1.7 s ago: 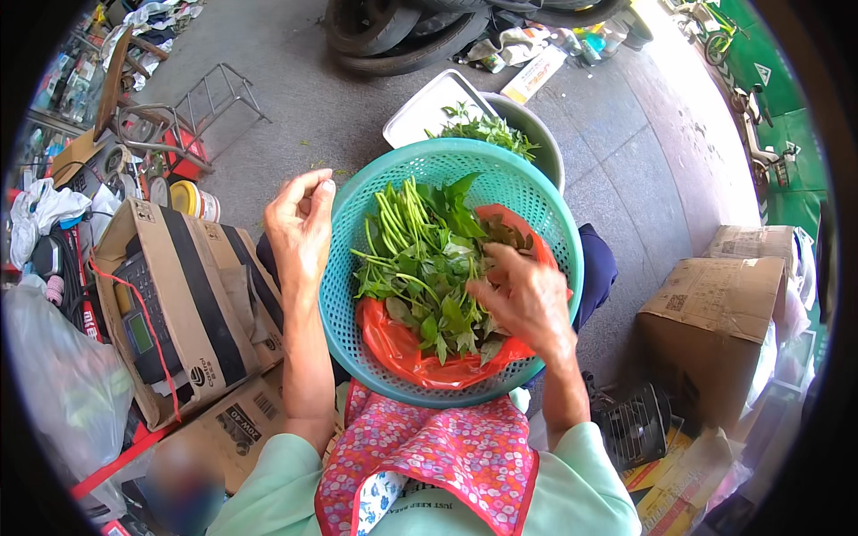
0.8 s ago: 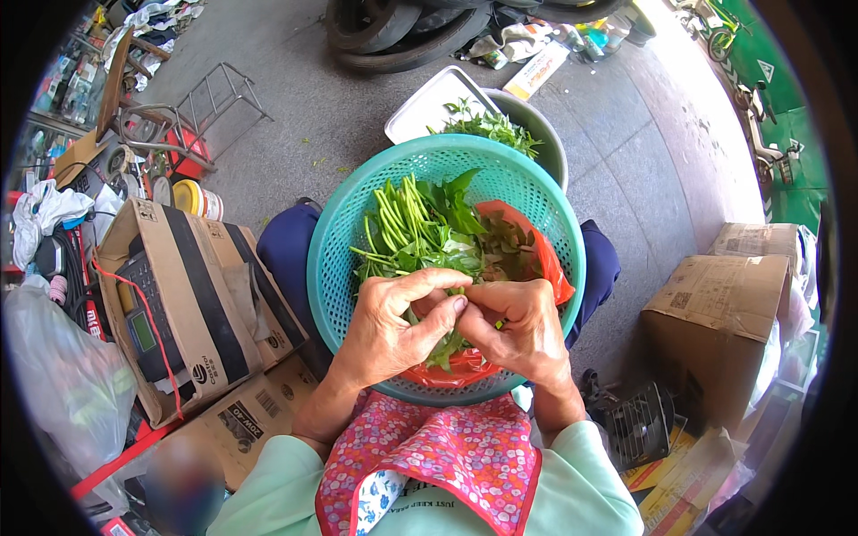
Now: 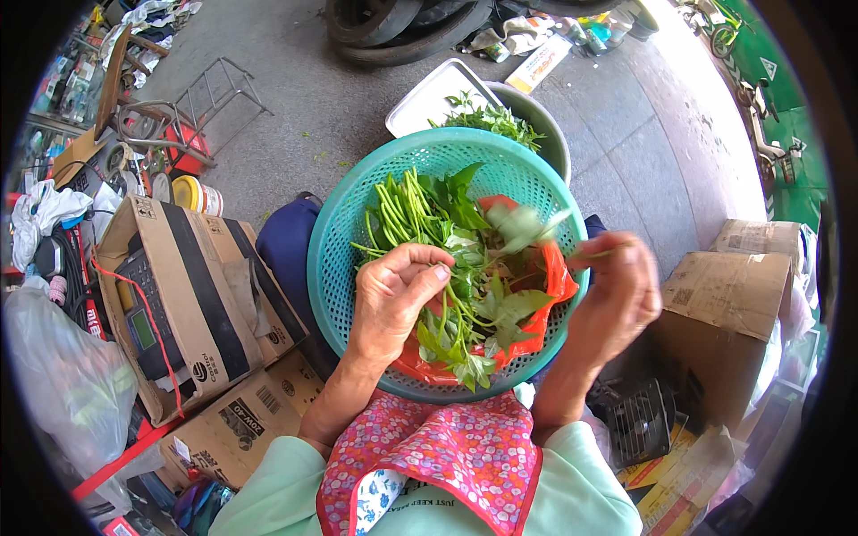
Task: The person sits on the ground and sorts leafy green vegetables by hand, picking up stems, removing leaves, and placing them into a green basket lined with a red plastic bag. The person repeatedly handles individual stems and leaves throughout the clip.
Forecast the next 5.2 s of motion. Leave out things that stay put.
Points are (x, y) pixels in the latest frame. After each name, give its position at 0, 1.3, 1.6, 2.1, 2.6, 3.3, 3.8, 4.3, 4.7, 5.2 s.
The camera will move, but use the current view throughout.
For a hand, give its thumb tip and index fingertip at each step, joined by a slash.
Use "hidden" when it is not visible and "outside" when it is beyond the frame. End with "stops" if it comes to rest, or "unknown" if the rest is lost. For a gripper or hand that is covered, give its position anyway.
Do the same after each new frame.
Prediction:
leafy green sprig: (463, 328) (461, 312) (446, 296) (468, 293) hidden hidden hidden hidden hidden hidden
leafy green sprig: hidden hidden hidden hidden hidden (427, 292) (476, 330) (467, 305) (446, 297) (514, 225)
left hand: (445, 270)/(449, 262) (432, 257)/(425, 265) (434, 258)/(423, 272) (451, 262)/(456, 270) (305, 176)/(294, 166) (404, 272)/(406, 260) (438, 287)/(441, 267) (432, 264)/(428, 263) (438, 282)/(435, 279) (417, 282)/(424, 296)
right hand: (627, 246)/(604, 232) (632, 222)/(612, 224) (447, 294)/(454, 280) (499, 267)/(505, 254) (555, 91)/(559, 85) (449, 292)/(457, 289) (474, 315)/(473, 319) (520, 257)/(520, 256) (463, 299)/(464, 283) (574, 240)/(573, 221)

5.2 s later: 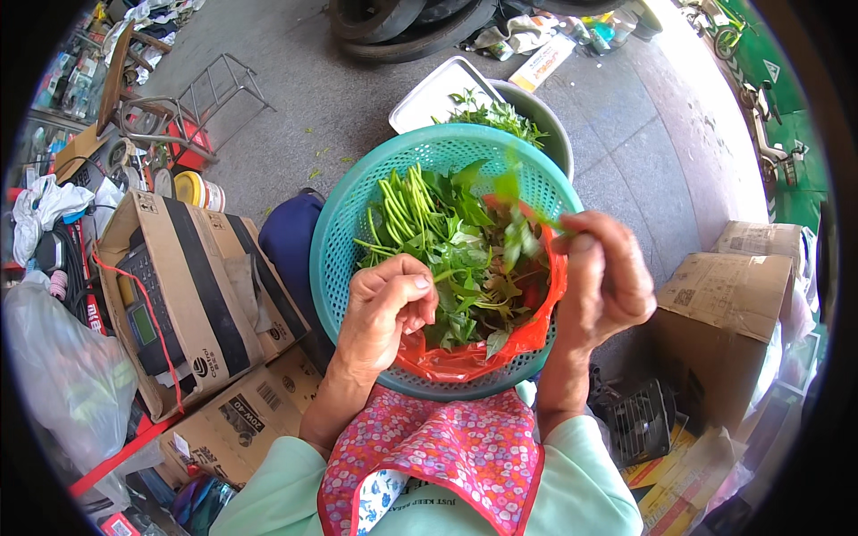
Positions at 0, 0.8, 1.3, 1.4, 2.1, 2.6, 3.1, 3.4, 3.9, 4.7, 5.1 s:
leafy green sprig: hidden (394, 254) (408, 261) (412, 263) (414, 262) (439, 307) (437, 315) (458, 316) (443, 308) (558, 103) hidden
left hand: (421, 277)/(428, 292) (306, 200)/(299, 181) (366, 265)/(371, 253) (365, 267)/(366, 261) (324, 220)/(350, 229) (443, 288)/(434, 284) (439, 274)/(435, 284) (435, 273)/(444, 290) (440, 276)/(435, 279) (308, 189)/(313, 189) (309, 219)/(308, 207)
right hand: (579, 237)/(578, 218) (431, 284)/(438, 288) (441, 277)/(447, 274) (458, 272)/(460, 267) (488, 289)/(493, 258) (455, 301)/(454, 278) (444, 293)/(458, 293) (548, 254)/(541, 247) (448, 297)/(460, 295) (568, 96)/(566, 83) (488, 203)/(487, 191)

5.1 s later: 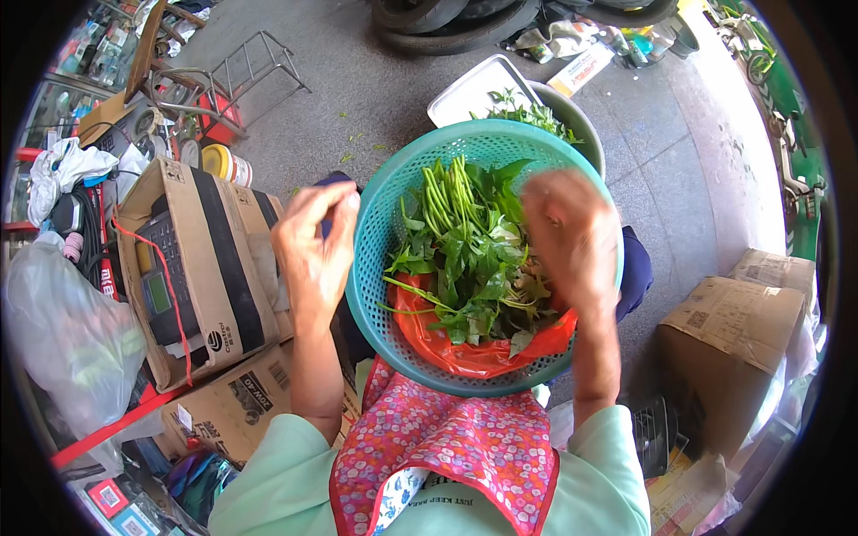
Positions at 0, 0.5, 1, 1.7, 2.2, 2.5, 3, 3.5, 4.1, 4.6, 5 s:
leafy green sprig: (436, 303) (447, 299) (449, 291) (508, 267) (510, 235) (512, 254) (508, 323) (494, 312) (494, 291) (496, 298) (600, 207)
left hand: (348, 200)/(347, 188) (402, 276)/(419, 255) (398, 283)/(409, 276) (463, 254)/(463, 244) (451, 219)/(453, 227) (494, 253)/(496, 258) (490, 269)/(485, 275) (493, 277)/(483, 281) (480, 259)/(476, 273) (487, 281)/(485, 286) (437, 249)/(453, 247)
right hand: (530, 203)/(531, 191) (473, 287)/(479, 281) (460, 311)/(465, 283) (539, 281)/(543, 241) (554, 293)/(564, 266) (525, 267)/(532, 246) (507, 285)/(500, 280) (494, 292)/(504, 293) (531, 279)/(537, 263) (490, 297)/(503, 273) (632, 249)/(643, 224)

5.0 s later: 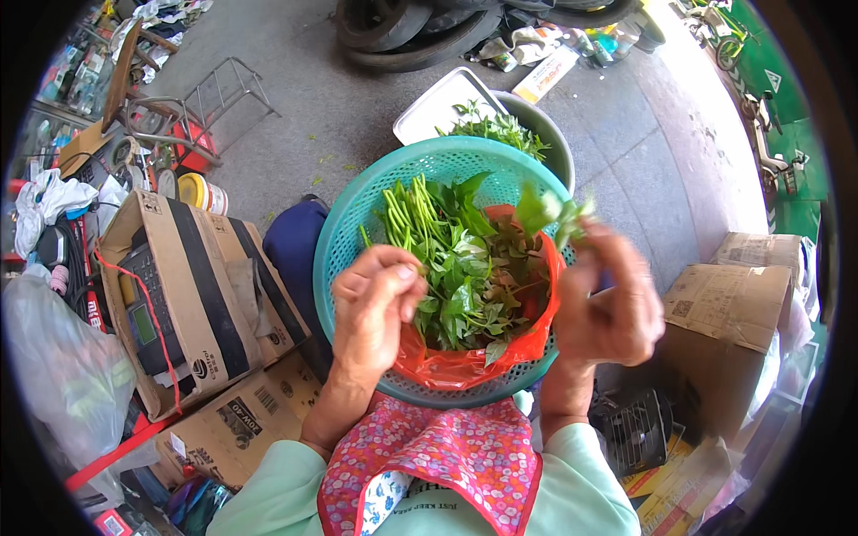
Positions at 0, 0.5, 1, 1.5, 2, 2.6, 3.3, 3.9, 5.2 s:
leafy green sprig: hidden hidden (444, 287) (451, 338) (459, 331) (453, 323) (454, 294) hidden hidden
left hand: (398, 268)/(414, 265) (376, 223)/(371, 207) (422, 275)/(414, 236) (446, 332)/(445, 321) (447, 305)/(448, 305) (440, 291)/(435, 295) (428, 282)/(433, 296) (340, 178)/(330, 160) (440, 272)/(451, 266)
right hand: (591, 251)/(598, 226) (541, 186)/(544, 159) (460, 280)/(459, 267) (454, 345)/(452, 319) (468, 320)/(462, 310) (480, 307)/(480, 290) (491, 297)/(492, 280) (522, 161)/(536, 135) (464, 307)/(453, 313)

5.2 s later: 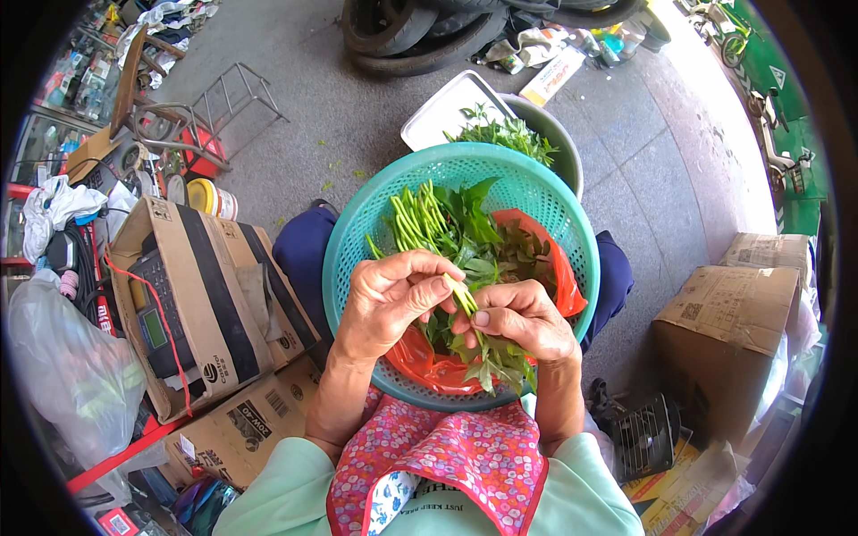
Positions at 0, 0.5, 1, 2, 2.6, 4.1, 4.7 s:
leafy green sprig: (485, 335) (464, 346) (468, 345) (459, 324) (454, 315) hidden hidden
left hand: (446, 280)/(456, 273) (459, 306)/(462, 287) (447, 284)/(450, 278) (455, 302)/(445, 311) (428, 278)/(425, 301) (334, 200)/(327, 187) (433, 312)/(431, 304)
right hand: (470, 314)/(459, 320) (471, 315)/(465, 297) (507, 285)/(504, 272) (446, 331)/(463, 326) (646, 288)/(635, 275) (537, 149)/(545, 125) (520, 275)/(520, 261)

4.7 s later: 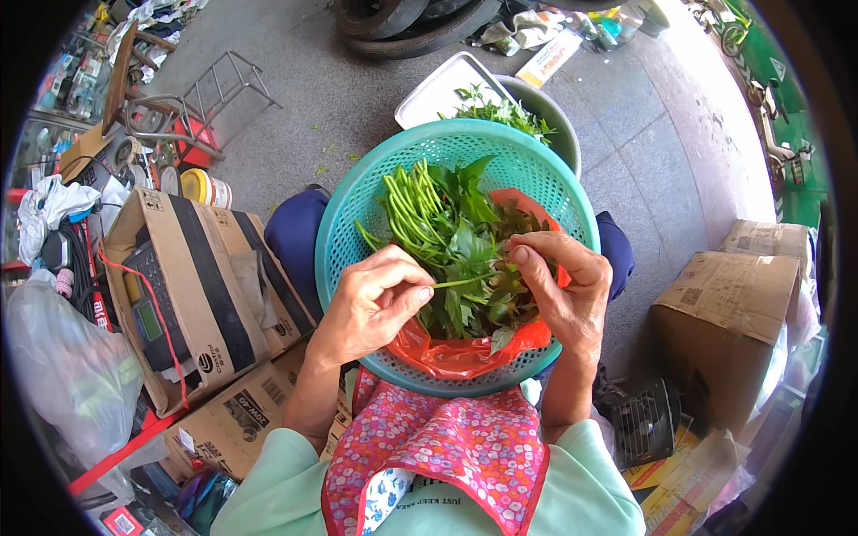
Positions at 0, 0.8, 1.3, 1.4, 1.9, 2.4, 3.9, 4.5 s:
leafy green sprig: (472, 279) (434, 309) (429, 309) (423, 304) (439, 265) (360, 221) hidden hidden
leafy green sprig: hidden hidden hidden hidden hidden hidden (415, 275) (438, 272)
left hand: (429, 294)/(427, 286) (435, 301)/(429, 296) (428, 297)/(427, 291) (423, 287)/(425, 283) (405, 260)/(413, 256) (321, 208)/(323, 207) (362, 251)/(364, 245) (408, 268)/(402, 255)
right hand: (518, 255)/(518, 240) (452, 317)/(449, 291) (447, 309)/(441, 285) (439, 299)/(439, 276) (501, 259)/(500, 238) (483, 204)/(477, 181) (513, 209)/(515, 181) (453, 278)/(448, 253)

